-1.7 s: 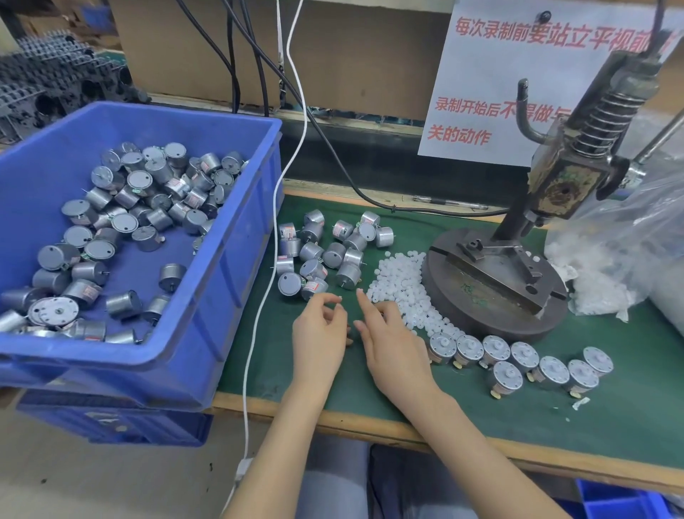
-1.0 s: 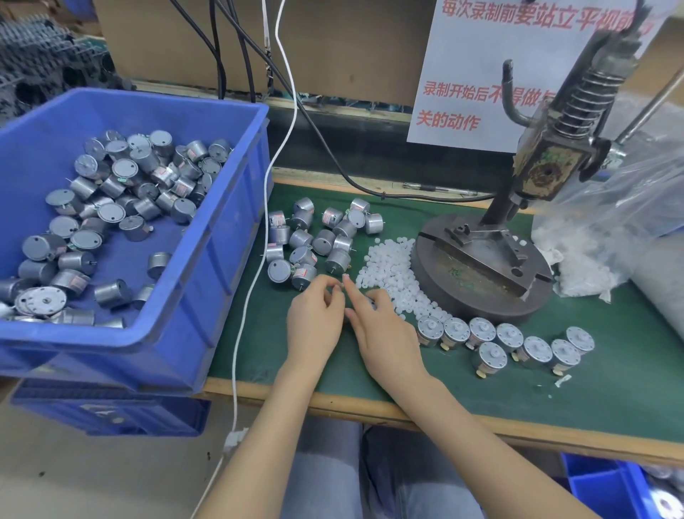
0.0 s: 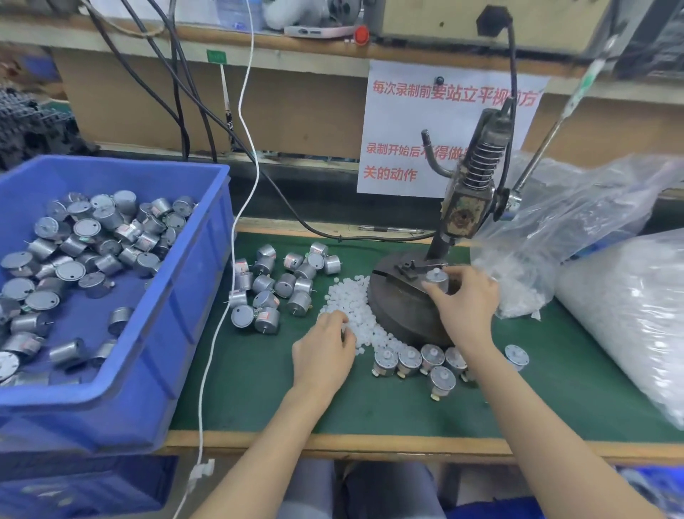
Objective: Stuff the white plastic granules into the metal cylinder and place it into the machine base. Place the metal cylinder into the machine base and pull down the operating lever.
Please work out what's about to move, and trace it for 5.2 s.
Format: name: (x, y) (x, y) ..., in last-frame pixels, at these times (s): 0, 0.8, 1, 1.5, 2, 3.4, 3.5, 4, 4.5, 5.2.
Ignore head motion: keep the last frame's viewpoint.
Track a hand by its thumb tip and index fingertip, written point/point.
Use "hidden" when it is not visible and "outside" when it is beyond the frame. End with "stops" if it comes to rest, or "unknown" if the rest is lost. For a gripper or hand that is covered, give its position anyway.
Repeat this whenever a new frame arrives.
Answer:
small silver metal cylinder: (436, 279) (436, 273) (436, 273) (436, 273) (435, 271) (502, 332) stops
small silver metal cylinder: (299, 303) (299, 303) (299, 303) (299, 303) (299, 303) (299, 303) (299, 303) (295, 309) (316, 304) (310, 339)
metal press lever: (566, 112) (567, 114) (578, 107) (593, 173) (554, 128) stops
left hand: (343, 322)/(343, 318) (346, 323)/(344, 313) (347, 324)/(346, 315) (349, 325)/(351, 323) (349, 332)/(348, 337) (326, 349)/(328, 339) (323, 346)/(325, 334) (326, 345)/(327, 344) (319, 343)/(320, 343) (294, 334)/(299, 339)
right hand: (426, 280)/(444, 271) (504, 186)/(538, 161) (529, 152)/(542, 140) (514, 202)/(527, 186) (426, 274)/(436, 253) (309, 305)/(305, 285) (295, 299)/(295, 277) (285, 316)/(294, 294) (301, 304)/(321, 293) (310, 329)/(310, 303)

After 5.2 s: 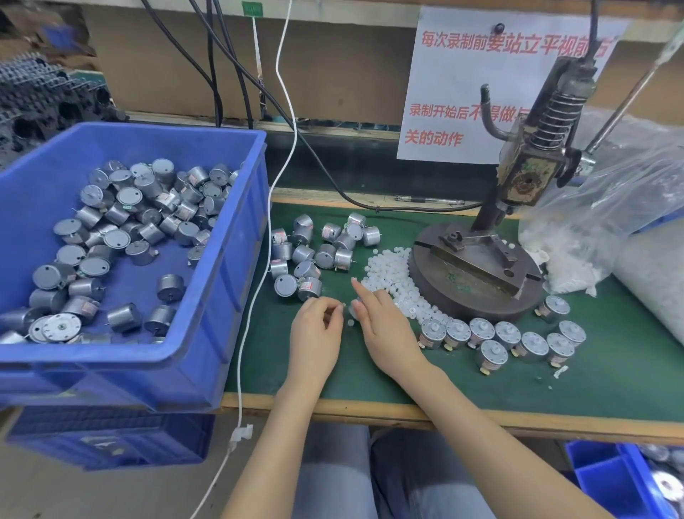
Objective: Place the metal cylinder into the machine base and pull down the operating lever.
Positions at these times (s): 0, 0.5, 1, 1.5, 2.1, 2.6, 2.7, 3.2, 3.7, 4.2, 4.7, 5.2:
small silver metal cylinder: (354, 310) (350, 314) hidden hidden (337, 312) (418, 274) (456, 257) (490, 242) stops
metal press lever: (636, 91) (636, 91) (636, 91) (636, 91) (636, 91) (636, 91) (636, 91) (636, 91) (636, 91) outside outside (655, 66)
left hand: (337, 306)/(342, 310) (337, 308)/(343, 311) (335, 311)/(343, 310) (330, 313)/(340, 306) (351, 309)/(348, 303) (344, 311)/(352, 296) (343, 315)/(353, 303) (347, 319)/(358, 313) (359, 324)/(357, 310) (377, 309)/(372, 305) (374, 315)/(370, 311) (371, 313)/(368, 309)
right hand: (354, 300)/(352, 275) (348, 304)/(346, 276) (340, 308)/(343, 276) (340, 309)/(341, 279) (357, 330)/(339, 285) (392, 280)/(404, 254) (431, 263)/(445, 239) (470, 245)/(490, 237) (544, 207)/(590, 174) (606, 125)/(615, 112) (590, 161)/(605, 153) (480, 240)/(498, 224)

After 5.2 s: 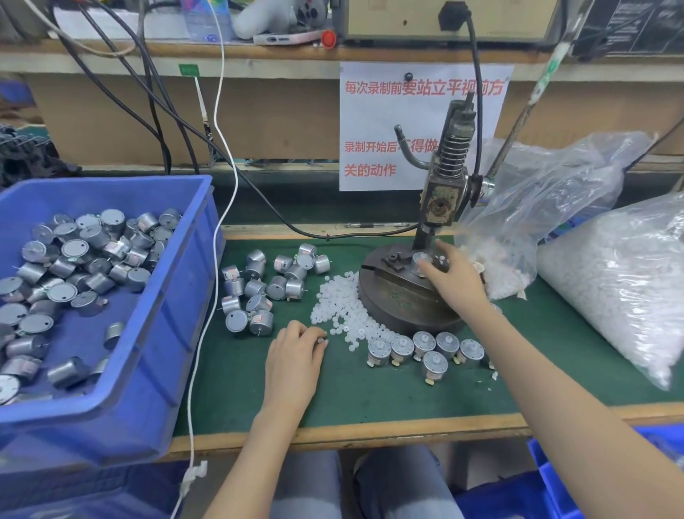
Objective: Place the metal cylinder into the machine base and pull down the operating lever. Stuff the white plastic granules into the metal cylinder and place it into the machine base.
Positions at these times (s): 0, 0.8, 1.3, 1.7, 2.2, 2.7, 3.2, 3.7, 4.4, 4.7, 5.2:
small silver metal cylinder: (422, 262) (483, 320) (479, 326) stops
small silver metal cylinder: (294, 289) (294, 289) (294, 289) (294, 289) (295, 291) (308, 292) (303, 330) (301, 332) (305, 333) (307, 334) (320, 312)
left hand: (323, 338)/(320, 335) (322, 337)/(321, 332) (322, 338)/(321, 332) (308, 344)/(311, 343) (311, 337)/(311, 339) (301, 341)/(304, 342) (265, 328)/(280, 325) (266, 330)/(280, 328) stops
right hand: (416, 259)/(433, 242) (464, 320)/(482, 313) (471, 314)/(469, 312) (301, 316)/(296, 304) (293, 294)/(296, 277) (294, 296)/(310, 285) (304, 318)/(302, 299) (298, 326)/(297, 301) (291, 333)/(295, 301) (291, 338)/(301, 316) (312, 315)/(314, 295)

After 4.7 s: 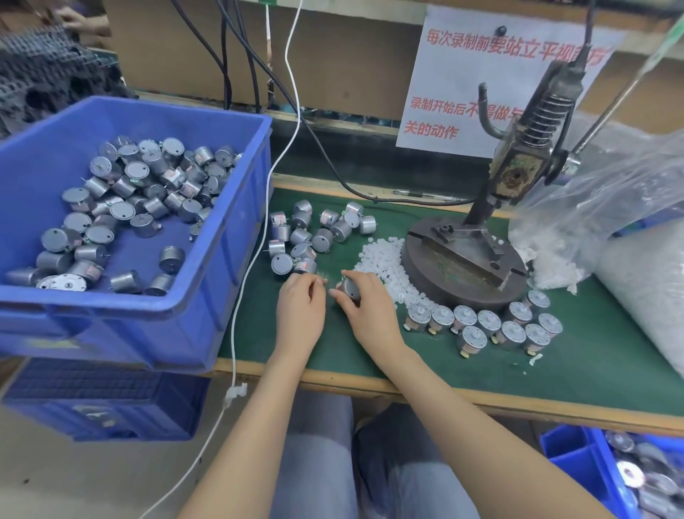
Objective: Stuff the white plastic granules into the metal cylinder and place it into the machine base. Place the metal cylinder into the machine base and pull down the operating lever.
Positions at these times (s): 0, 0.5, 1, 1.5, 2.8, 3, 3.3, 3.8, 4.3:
small silver metal cylinder: (348, 288) (367, 268) (461, 238) (474, 236) (473, 237) (474, 237) (459, 270) (457, 336) (454, 337)
left hand: (312, 281)/(322, 283) (313, 281)/(324, 282) (322, 287)/(330, 291) (325, 288)/(332, 293) (327, 287)/(332, 291) (327, 289)/(332, 293) (355, 315)/(353, 303) (369, 306)/(370, 269) (368, 328)/(365, 306)
right hand: (333, 289)/(343, 271) (359, 269)/(363, 250) (451, 238)/(461, 220) (460, 233)/(481, 222) (474, 235)/(484, 228) (472, 238)/(478, 226) (444, 276)/(446, 256) (442, 348)/(441, 319) (319, 270)/(314, 245)

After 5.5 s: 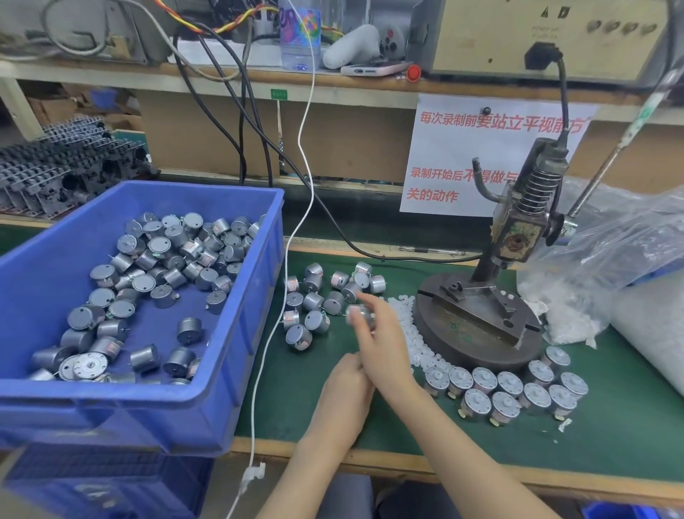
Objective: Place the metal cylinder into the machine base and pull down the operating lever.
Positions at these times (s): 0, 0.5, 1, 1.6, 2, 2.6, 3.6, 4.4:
small silver metal cylinder: (360, 316) (380, 348) (361, 365) (357, 367) (363, 365) (371, 363) (477, 304) (483, 296)
left hand: (374, 370)/(378, 364) (359, 367)/(367, 366) (327, 352)/(342, 344) (326, 353)/(343, 346) (328, 353)/(346, 349) (328, 356)/(345, 349) (334, 356)/(349, 354) (334, 357)/(350, 356)
right hand: (351, 308)/(352, 293) (383, 337)/(378, 322) (362, 350)/(354, 331) (354, 357)/(350, 330) (343, 366)/(343, 332) (354, 362)/(359, 348) (463, 304)/(471, 290) (503, 288)/(517, 276)

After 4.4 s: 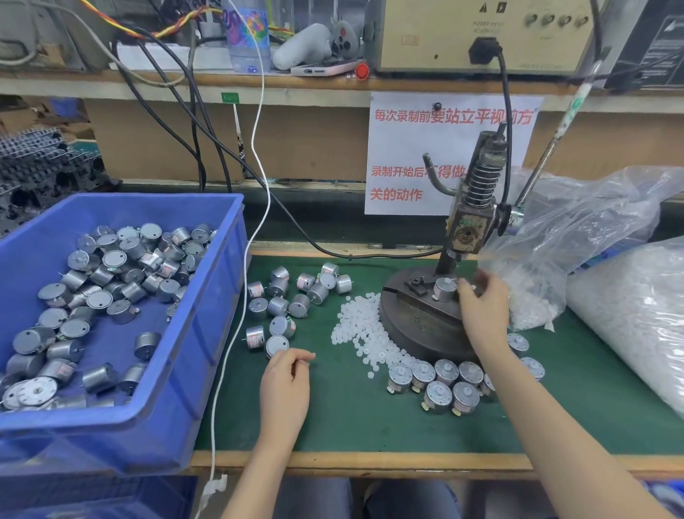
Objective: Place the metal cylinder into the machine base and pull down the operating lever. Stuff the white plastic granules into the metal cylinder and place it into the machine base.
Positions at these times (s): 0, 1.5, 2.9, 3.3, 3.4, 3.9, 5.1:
small silver metal cylinder: (445, 289) (443, 285) hidden (413, 392) stops
small silver metal cylinder: (277, 347) (277, 347) (277, 347) (275, 346) (271, 351) (272, 340) (331, 362)
left hand: (299, 361)/(315, 358) (300, 361)/(317, 358) (358, 383)/(358, 377) (321, 369)/(331, 341) (340, 376)/(325, 350) (319, 383)/(316, 358) (312, 353)/(316, 360)
right hand: (462, 280)/(475, 267) (432, 285)/(440, 274) (347, 371)/(351, 326) (265, 351)/(270, 324) (263, 363)/(271, 333) (262, 336)/(281, 326) (331, 356)/(325, 328)

